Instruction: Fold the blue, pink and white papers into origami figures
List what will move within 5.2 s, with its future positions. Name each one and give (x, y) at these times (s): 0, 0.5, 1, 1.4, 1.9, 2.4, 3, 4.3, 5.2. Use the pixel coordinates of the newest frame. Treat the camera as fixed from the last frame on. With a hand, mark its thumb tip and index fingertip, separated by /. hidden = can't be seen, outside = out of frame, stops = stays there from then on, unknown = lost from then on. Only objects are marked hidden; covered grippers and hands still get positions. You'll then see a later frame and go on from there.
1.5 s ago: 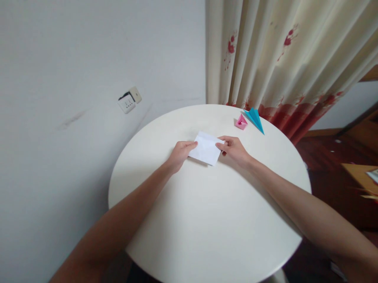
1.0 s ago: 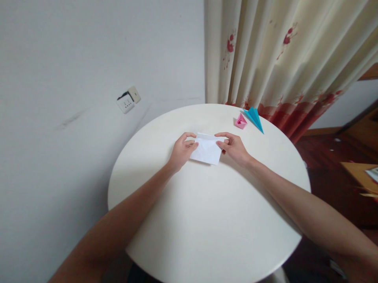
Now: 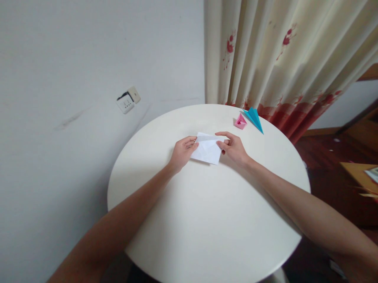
white origami paper: (207, 149) (206, 148) (209, 153) (211, 159) (212, 158) (212, 159) (208, 160) (204, 152) (204, 150)
left hand: (201, 144)/(200, 142) (196, 143)/(200, 144) (208, 150)/(200, 137) (209, 156)/(207, 151) (209, 158)/(208, 152) (210, 162)/(207, 163) (208, 159)/(206, 160) (202, 142)/(204, 149) (200, 142)/(200, 150)
right hand: (216, 142)/(215, 136) (219, 141)/(216, 142) (214, 145)/(216, 137) (211, 149)/(212, 139) (217, 136)/(214, 145) (210, 151)/(211, 153) (206, 155)/(208, 154) (214, 152)/(204, 146) (206, 151)/(205, 152)

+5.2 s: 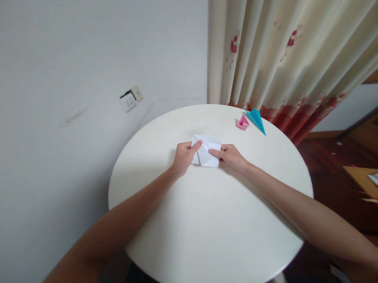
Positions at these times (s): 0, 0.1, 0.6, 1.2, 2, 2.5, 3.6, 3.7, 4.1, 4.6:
white origami paper: (206, 151) (206, 151) (207, 158) (209, 147) (211, 145) (211, 145) (210, 149) (210, 150) (211, 154) (211, 155)
left hand: (203, 142)/(203, 150) (203, 142)/(202, 150) (200, 139)/(201, 143) (207, 148)/(198, 133) (208, 150)/(203, 137) (206, 147)/(204, 141) (204, 148)/(206, 149) (205, 149)/(208, 150) (205, 151)/(213, 143) (206, 161)/(206, 157)
right hand: (209, 152)/(207, 153) (208, 153)/(207, 154) (206, 162)/(205, 155) (211, 149)/(213, 140) (222, 141)/(220, 135) (222, 139)/(222, 133) (220, 144)/(218, 146) (220, 146)/(217, 148) (218, 146)/(210, 145) (216, 148)/(213, 151)

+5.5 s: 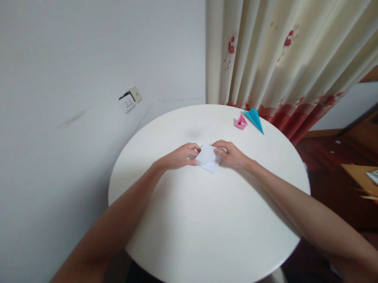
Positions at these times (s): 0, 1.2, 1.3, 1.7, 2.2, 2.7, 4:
white origami paper: (209, 158) (211, 160) (213, 162) (212, 158) (215, 160) stops
left hand: (199, 165)/(198, 164) (201, 160)/(204, 166) (204, 160)/(206, 166) (207, 163)/(208, 151) (210, 164)/(216, 152) (210, 165)/(215, 158) (209, 165)/(215, 157)
right hand: (213, 150)/(211, 153) (221, 164)/(213, 168) (220, 165)/(213, 166) (223, 153)/(211, 147) (234, 152)/(225, 158) (228, 156)/(219, 159) (226, 159)/(221, 158)

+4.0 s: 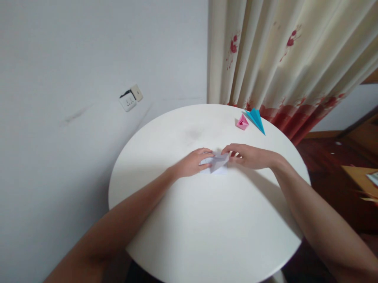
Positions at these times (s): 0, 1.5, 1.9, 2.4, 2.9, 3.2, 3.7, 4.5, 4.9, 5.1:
white origami paper: (216, 163) (215, 168) (219, 169) (219, 167) (211, 157) (208, 154) (213, 154) (208, 155) (203, 153) (202, 153)
left hand: (211, 166)/(217, 158) (209, 167)/(216, 159) (209, 167)/(215, 158) (208, 165)/(219, 157) (217, 170)/(218, 156) (209, 160)/(210, 147) (210, 164)/(210, 151) (208, 157)/(209, 146) (201, 155)/(191, 145) (194, 145)/(190, 140)
right hand: (229, 159)/(223, 159) (235, 169)/(232, 169) (241, 175)/(243, 175) (240, 179)/(241, 170) (226, 153)/(224, 147) (207, 157)/(208, 147) (212, 157)/(219, 145) (210, 158)/(211, 146) (211, 158)/(211, 147) (214, 159)/(210, 148)

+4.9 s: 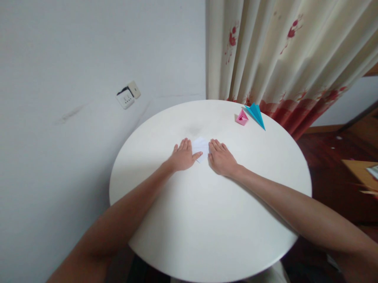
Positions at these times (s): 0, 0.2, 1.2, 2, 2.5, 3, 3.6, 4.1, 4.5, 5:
white origami paper: (202, 149) (201, 149) (202, 153) (207, 144) (207, 150) (208, 153) (213, 158) stops
left hand: (200, 152)/(190, 141) (192, 141)/(189, 137) (186, 159)/(204, 151) (195, 135)/(200, 139) (205, 143)/(208, 143) (204, 147)/(202, 138) (211, 161)/(216, 153) (212, 163)/(217, 160) (209, 161)/(212, 154) (205, 154)/(209, 149)
right hand: (210, 154)/(210, 143) (213, 155)/(209, 144) (211, 159)/(205, 147) (215, 142)/(218, 151) (209, 146)/(212, 154) (212, 152)/(215, 150) (221, 147)/(221, 142) (219, 150)/(220, 147) (218, 150)/(215, 150) (219, 150)/(211, 148)

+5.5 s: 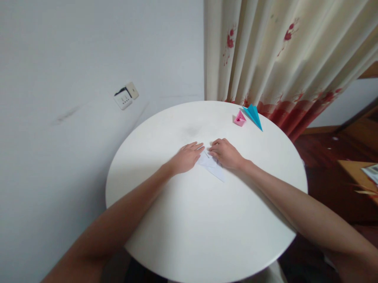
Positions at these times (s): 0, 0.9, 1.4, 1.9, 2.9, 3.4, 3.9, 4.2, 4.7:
white origami paper: (209, 161) (206, 159) (208, 158) (209, 157) (212, 161) (212, 162) (212, 167) (214, 172) (211, 176)
left hand: (199, 156)/(205, 149) (198, 153)/(195, 146) (200, 156)/(198, 142) (199, 156)/(200, 156) (200, 165)/(204, 154) (201, 167)/(200, 168) (201, 163)/(201, 167) (201, 161)/(206, 166) (210, 167)/(216, 166)
right hand: (210, 154)/(208, 152) (206, 153)/(206, 147) (218, 148)/(214, 144) (219, 145)/(217, 146) (222, 155)/(221, 157) (222, 155)/(221, 157) (222, 155)/(222, 158) (214, 158)/(214, 163) (214, 172)/(209, 157)

